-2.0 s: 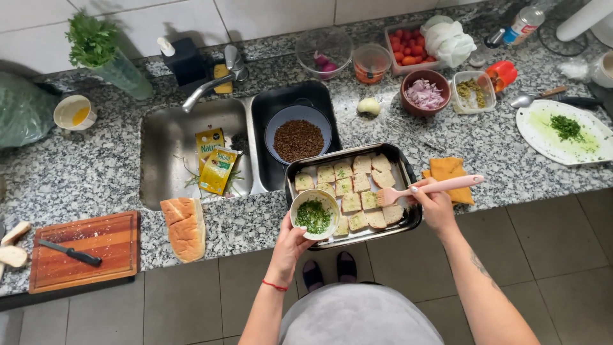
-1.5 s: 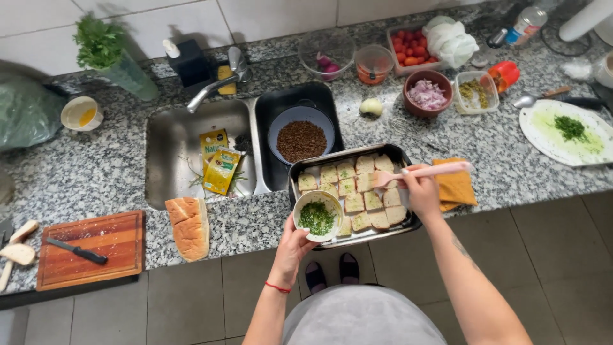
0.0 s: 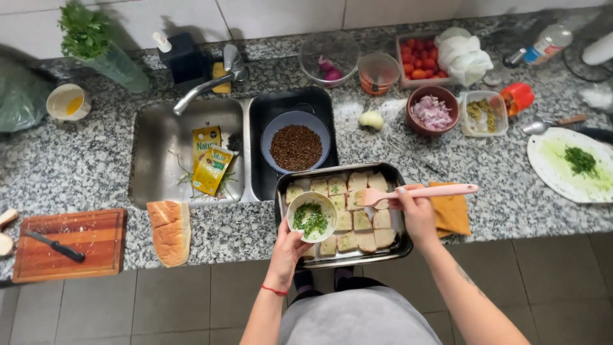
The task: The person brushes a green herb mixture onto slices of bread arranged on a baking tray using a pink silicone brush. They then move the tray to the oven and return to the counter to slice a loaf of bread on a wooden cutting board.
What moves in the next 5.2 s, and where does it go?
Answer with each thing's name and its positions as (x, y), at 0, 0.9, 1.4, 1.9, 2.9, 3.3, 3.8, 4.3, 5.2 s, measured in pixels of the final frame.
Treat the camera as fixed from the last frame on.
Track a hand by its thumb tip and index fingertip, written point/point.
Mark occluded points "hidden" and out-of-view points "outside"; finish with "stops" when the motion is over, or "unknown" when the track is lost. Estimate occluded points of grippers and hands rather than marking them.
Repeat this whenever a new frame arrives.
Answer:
pink silicone brush: (417, 193) (407, 180) (356, 213) (369, 210) (401, 183) (399, 180) (405, 172) (422, 175) (359, 214)
left hand: (301, 231)/(296, 209) (293, 230)/(287, 206) (307, 230)/(299, 204) (307, 230)/(301, 204) (289, 236)/(286, 210) (291, 236)/(287, 209) (288, 237)/(285, 211) (291, 235)/(288, 209) (310, 233)/(307, 204)
right hand: (401, 190)/(401, 193) (393, 178)/(391, 181) (333, 216)/(332, 218) (349, 208)/(349, 211) (386, 177)/(385, 181) (387, 177)/(384, 181) (391, 167)/(389, 177) (410, 166)/(402, 178) (350, 211)/(356, 221)

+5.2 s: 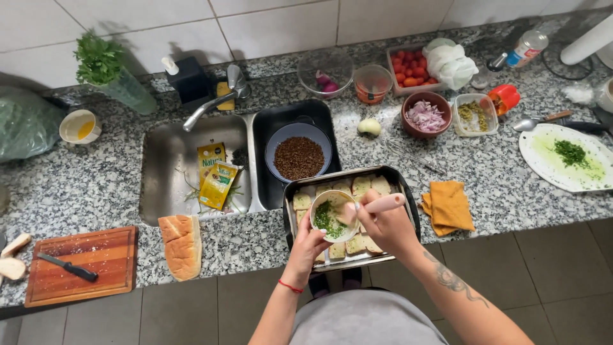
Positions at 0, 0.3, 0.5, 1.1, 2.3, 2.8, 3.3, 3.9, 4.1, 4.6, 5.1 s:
pink silicone brush: (369, 208) (374, 211) (372, 211) (430, 186) (377, 210) (385, 203) (419, 199) (425, 198) (420, 196) (408, 193) (398, 206)
left hand: (324, 231)/(318, 204) (327, 230)/(321, 204) (327, 229)/(322, 204) (322, 231)/(319, 208) (336, 226)/(323, 203) (332, 231)/(323, 205) (329, 229)/(320, 204) (324, 231)/(318, 207) stops
right hand: (360, 206)/(367, 215) (361, 208)/(364, 217) (357, 209)/(360, 218) (418, 182)/(417, 185) (362, 211)/(369, 219) (368, 202)/(368, 211) (411, 194)/(406, 197) (413, 193)/(411, 198) (416, 194)/(415, 201) (399, 191)/(396, 191) (399, 216)/(390, 209)

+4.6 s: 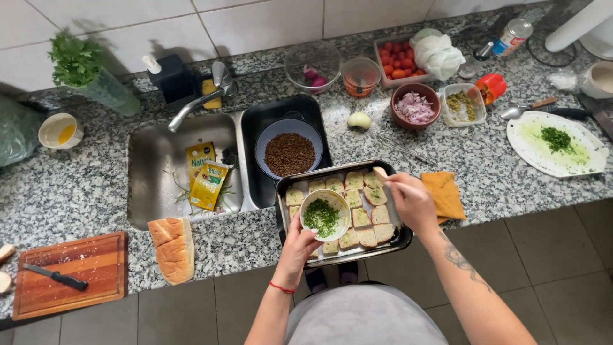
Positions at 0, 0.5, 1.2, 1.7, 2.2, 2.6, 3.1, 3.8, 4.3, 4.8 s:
small white bowl of green herb mixture: (326, 215) (322, 215) (334, 218) (339, 225) (345, 251) (344, 269) (358, 247) (360, 246) (343, 253) (339, 255)
pink silicone brush: (398, 186) (389, 199) (358, 205) (387, 208) (404, 188) (405, 179) (386, 231) (400, 221) (406, 201) (407, 189)
left hand: (315, 230)/(308, 204) (313, 230)/(305, 205) (326, 232)/(312, 208) (327, 237)/(318, 215) (343, 270)/(327, 249) (343, 290)/(325, 267) (348, 262)/(333, 242) (347, 260)/(335, 240) (332, 266)/(320, 249) (328, 270)/(316, 252)
right hand: (389, 184)/(386, 184) (390, 209)/(381, 202) (341, 208)/(345, 212) (372, 210)/(370, 216) (397, 194)/(397, 200) (398, 185)/(397, 190) (378, 242)/(381, 239) (386, 232)/(386, 234) (397, 208)/(396, 211) (401, 195)/(399, 196)

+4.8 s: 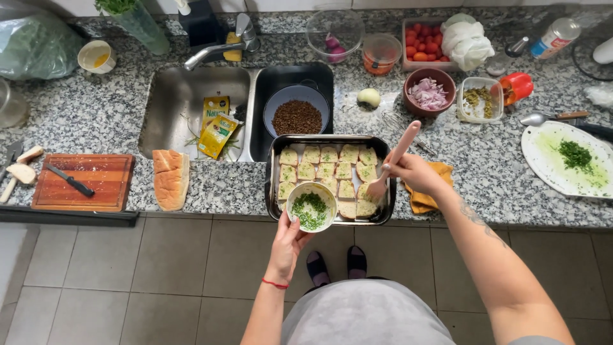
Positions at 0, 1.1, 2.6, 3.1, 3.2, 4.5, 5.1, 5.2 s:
small white bowl of green herb mixture: (311, 207) (325, 209) (298, 210) (296, 210) (297, 209) (321, 202) (300, 204) (298, 205)
pink silicone brush: (393, 161) (344, 185) (373, 161) (388, 182) (386, 189) (357, 185) (389, 172) (387, 173)
left hand: (295, 216)/(292, 202) (311, 215)/(304, 200) (282, 218)/(277, 205) (280, 219)/(276, 205) (281, 219)/(277, 205) (306, 212)/(300, 197) (284, 216)/(281, 202) (281, 217)/(278, 203)
right hand: (384, 166)/(384, 167) (329, 190)/(335, 193) (360, 161)/(365, 171) (374, 183)/(373, 188) (372, 189)/(371, 193) (340, 191)/(342, 191) (376, 172)/(375, 174) (376, 173)/(375, 173)

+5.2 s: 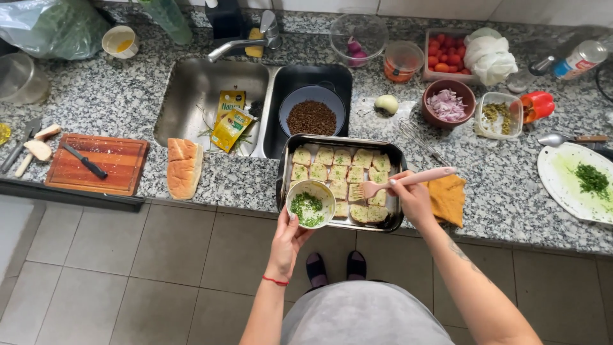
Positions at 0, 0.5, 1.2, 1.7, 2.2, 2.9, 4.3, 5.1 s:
small white bowl of green herb mixture: (310, 204) (305, 203) (307, 204) (303, 205) (306, 203) (293, 205) (270, 169) (258, 158)
pink silicone brush: (402, 181) (382, 187) (383, 171) (395, 167) (397, 175) (420, 144) (288, 158) (350, 183)
left hand: (293, 214)/(290, 201) (287, 213)/(285, 199) (290, 215)/(287, 199) (286, 215)/(283, 200) (288, 214)/(286, 199) (279, 220)/(277, 203) (249, 170)/(256, 157) (237, 158)/(247, 150)
right hand: (391, 180)/(390, 180) (365, 187)/(364, 189) (370, 170)/(377, 183) (383, 165)/(387, 180) (384, 177)/(393, 188) (407, 142)/(403, 158) (265, 154)/(268, 157) (339, 176)/(340, 181)

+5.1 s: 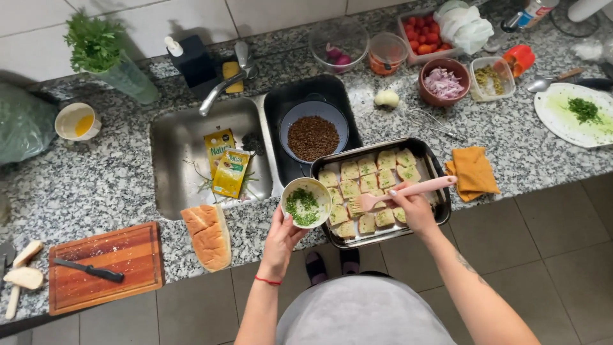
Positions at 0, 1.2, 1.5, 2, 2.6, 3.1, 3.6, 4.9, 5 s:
small white bowl of green herb mixture: (306, 203) (308, 203) (312, 205) (309, 207) (308, 209) (325, 204) (321, 207) (297, 208) (295, 208)
pink silicone brush: (403, 194) (423, 184) (417, 171) (423, 169) (418, 157) (369, 199) (423, 165) (414, 162) (421, 159)
left hand: (288, 213)/(286, 198) (293, 217)/(287, 198) (296, 218)/(291, 198) (294, 221)/(289, 201) (294, 223)/(289, 203) (312, 216)/(304, 195) (307, 219)/(301, 200) (282, 225)/(277, 205) (281, 224)/(276, 205)
right hand: (390, 191)/(390, 194) (414, 183)/(413, 191) (406, 166)/(405, 184) (414, 164)/(413, 175) (410, 151)/(406, 167) (356, 199)/(358, 205) (413, 162)/(409, 166) (405, 158)/(405, 165) (412, 155)/(410, 161)

